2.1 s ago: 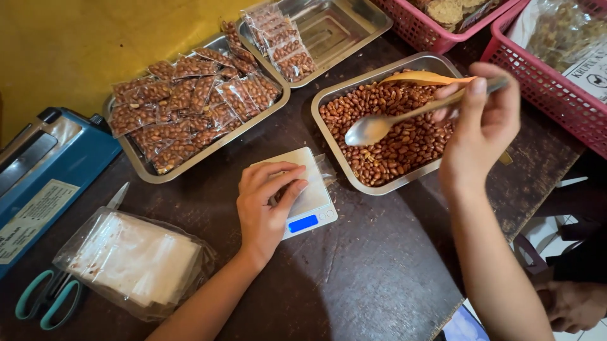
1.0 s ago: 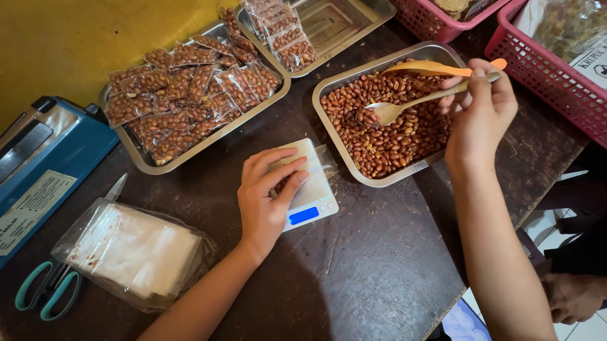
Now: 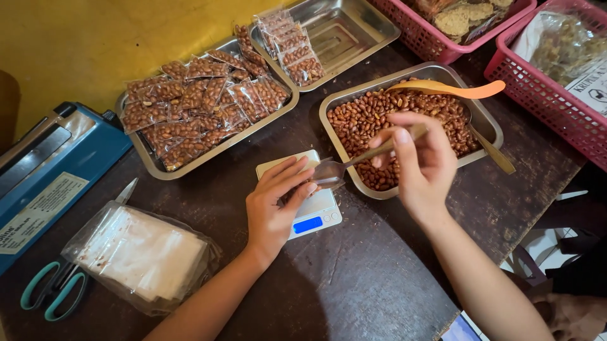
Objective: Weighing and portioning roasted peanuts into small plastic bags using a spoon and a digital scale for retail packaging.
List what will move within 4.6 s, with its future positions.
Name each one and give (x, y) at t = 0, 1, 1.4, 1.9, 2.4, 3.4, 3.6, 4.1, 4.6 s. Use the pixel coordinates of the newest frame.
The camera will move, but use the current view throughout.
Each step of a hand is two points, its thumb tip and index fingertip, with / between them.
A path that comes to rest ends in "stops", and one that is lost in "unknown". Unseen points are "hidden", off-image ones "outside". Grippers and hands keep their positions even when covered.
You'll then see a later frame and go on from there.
metal spoon: (368, 154) (427, 126) (430, 126) (428, 127) (428, 125) (417, 136) (411, 138) (399, 150) (423, 131)
left hand: (316, 186)/(314, 169) (301, 182)/(311, 171) (271, 172)/(285, 163) (265, 169)/(278, 162) (294, 176)/(297, 161) (305, 180)/(307, 169) (306, 181)/(308, 169) (306, 180)/(310, 172) (292, 180)/(303, 173)
right hand: (399, 131)/(391, 113) (494, 93)/(484, 87) (498, 93)/(485, 87) (483, 91)/(472, 87) (481, 95)/(471, 89) (475, 100)/(465, 97) (468, 102)/(458, 99) (461, 126)/(451, 118) (493, 101)/(483, 97)

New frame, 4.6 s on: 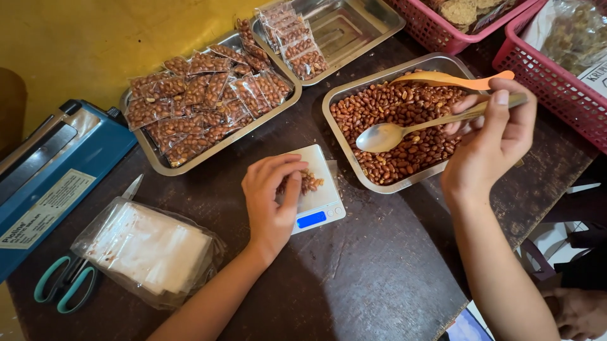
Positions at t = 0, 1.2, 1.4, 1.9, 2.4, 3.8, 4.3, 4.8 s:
metal spoon: (429, 124) (435, 119) (435, 118) (426, 122) (423, 121) (425, 127) (384, 115) (371, 151)
left hand: (295, 175)/(307, 168) (264, 165)/(276, 157) stops
right hand: (501, 92)/(491, 88) (506, 85)/(493, 80) (506, 85)/(493, 79) (478, 87)/(466, 83) (476, 86)/(468, 84) (488, 87)/(479, 84) (411, 129)/(404, 127) (369, 174)/(380, 184)

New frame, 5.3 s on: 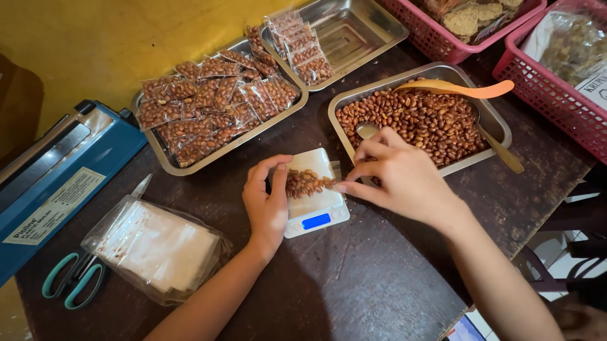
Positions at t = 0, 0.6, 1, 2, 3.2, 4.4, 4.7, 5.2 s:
small clear plastic bag of peanuts: (307, 182) (303, 169) (323, 171) (314, 183) (320, 185) (313, 189) (312, 187) (324, 176)
left hand: (282, 166)/(289, 157) (279, 167)/(289, 158) (301, 173)/(301, 152) (294, 175)/(301, 168) (306, 183)/(303, 168) (294, 170)/(304, 172) (292, 170)/(301, 167) (337, 203)/(316, 167)
right hand: (341, 189)/(353, 185) (314, 156)/(317, 154) (322, 163)/(320, 159) (320, 181)/(319, 170) (321, 174)/(316, 168) (323, 183)/(337, 185) (329, 182)/(339, 184) (335, 162)/(341, 166)

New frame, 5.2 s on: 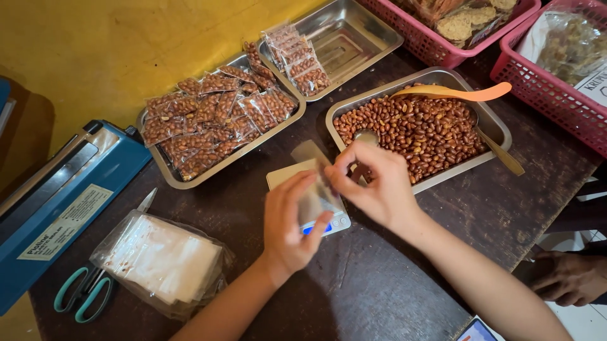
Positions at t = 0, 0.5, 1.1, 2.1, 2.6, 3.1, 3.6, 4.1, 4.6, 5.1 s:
small clear plastic bag of peanuts: (320, 185) (311, 189) (316, 201) (304, 197) (315, 185) (322, 182) (321, 204) (332, 195) (342, 184) (314, 194)
left hand: (334, 211)/(312, 176) (305, 196)/(305, 171) (296, 193)/(301, 188) (286, 175)/(292, 175) (295, 178)/(294, 169) (303, 184)/(300, 173) (314, 194)/(312, 189) (316, 198)/(315, 195) (313, 196)/(313, 195) (289, 183)/(291, 191)
right hand: (330, 170)/(335, 174) (312, 184)/(308, 165) (309, 191)/(311, 188) (323, 193)/(329, 195) (329, 165)/(334, 167) (331, 157)/(337, 158) (315, 186)/(319, 189) (331, 174)/(334, 178) (346, 157)/(352, 164) (331, 171)/(333, 170)

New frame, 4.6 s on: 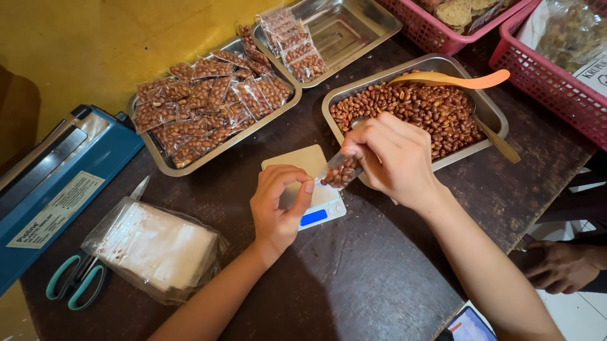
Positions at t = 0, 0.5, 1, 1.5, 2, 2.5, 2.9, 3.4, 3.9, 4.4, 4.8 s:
small clear plastic bag of peanuts: (340, 170) (311, 181) (306, 178) (306, 178) (306, 177) (312, 174) (318, 169) (322, 173) (323, 171) (320, 173) (318, 171)
left hand: (310, 183)/(310, 181) (286, 170)/(288, 178) (279, 160)/(277, 152) (256, 162)/(261, 151) (264, 161)/(266, 150) (310, 177)/(302, 159) (319, 184)/(308, 163) (324, 188)/(311, 166) (320, 185)/(309, 165) (317, 182)/(312, 164) (318, 183)/(310, 169)
right hand: (345, 143)/(350, 150) (328, 158)/(331, 157) (329, 155)/(328, 145) (336, 146)/(337, 136) (324, 178)/(323, 150) (325, 185)/(321, 152) (333, 178)/(331, 159) (325, 184)/(321, 166) (329, 187)/(323, 165) (322, 187)/(315, 166) (325, 180)/(322, 165)

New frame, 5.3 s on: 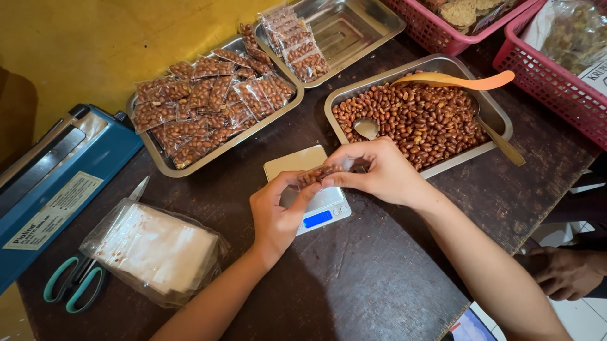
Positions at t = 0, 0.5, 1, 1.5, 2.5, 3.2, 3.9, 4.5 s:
left hand: (317, 185)/(310, 176) (312, 183)/(309, 168) (319, 185)/(309, 166) (322, 186)/(307, 167) (320, 186)/(308, 167) (324, 190)/(309, 169) (331, 193)/(314, 175) (325, 188)/(316, 172)
right hand: (323, 184)/(322, 172) (324, 188)/(324, 174) (326, 185)/(323, 171) (326, 176)/(323, 160) (329, 182)/(329, 160) (332, 182)/(331, 163) (335, 191)/(338, 172) (331, 187)/(328, 165)

